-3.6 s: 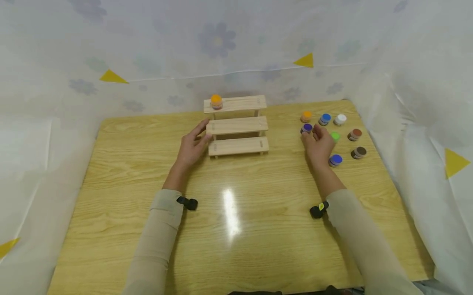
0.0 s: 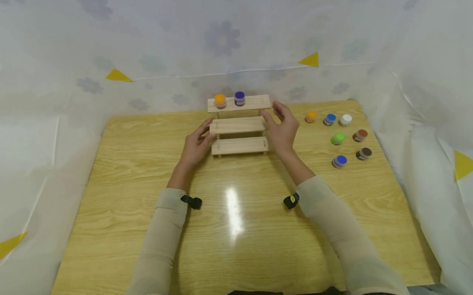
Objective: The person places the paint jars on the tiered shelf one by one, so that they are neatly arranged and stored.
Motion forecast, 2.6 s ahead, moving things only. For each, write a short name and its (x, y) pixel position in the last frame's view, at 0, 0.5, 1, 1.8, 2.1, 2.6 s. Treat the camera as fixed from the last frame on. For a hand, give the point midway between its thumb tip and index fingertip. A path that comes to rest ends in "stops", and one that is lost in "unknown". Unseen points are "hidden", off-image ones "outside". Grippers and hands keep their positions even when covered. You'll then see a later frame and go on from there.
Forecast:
orange-lidded paint jar: (311, 116) (311, 116) (311, 116) (305, 114) (296, 105) (265, 95)
right hand: (271, 107) (297, 120) (315, 116) (306, 111) (296, 102) (269, 95)

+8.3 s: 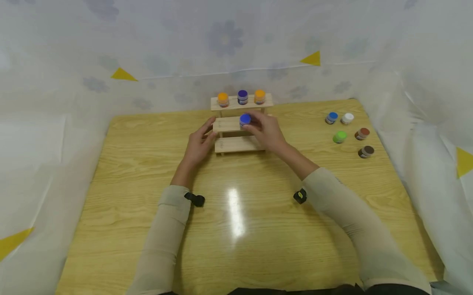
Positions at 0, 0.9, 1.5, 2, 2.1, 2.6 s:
dark blue paint jar: (245, 121) (225, 122) stops
right hand: (245, 120) (226, 120) (225, 119) (231, 117) (235, 118) (265, 119)

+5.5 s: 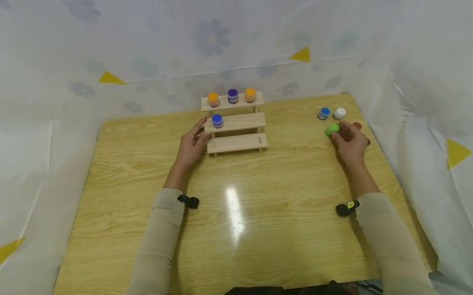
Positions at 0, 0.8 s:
green paint jar: (332, 129) (291, 125)
right hand: (338, 126) (297, 122)

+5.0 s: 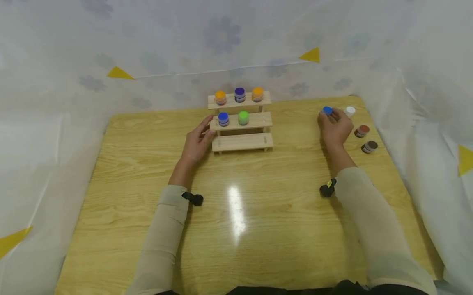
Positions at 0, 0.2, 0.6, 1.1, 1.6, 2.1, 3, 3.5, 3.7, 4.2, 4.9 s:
light blue paint jar: (327, 111) (318, 107) (302, 109) (275, 117) (260, 119) stops
right hand: (329, 109) (320, 105) (303, 107) (279, 115) (263, 118) (262, 116) (293, 119) (339, 128) (350, 132) (365, 147) (379, 145)

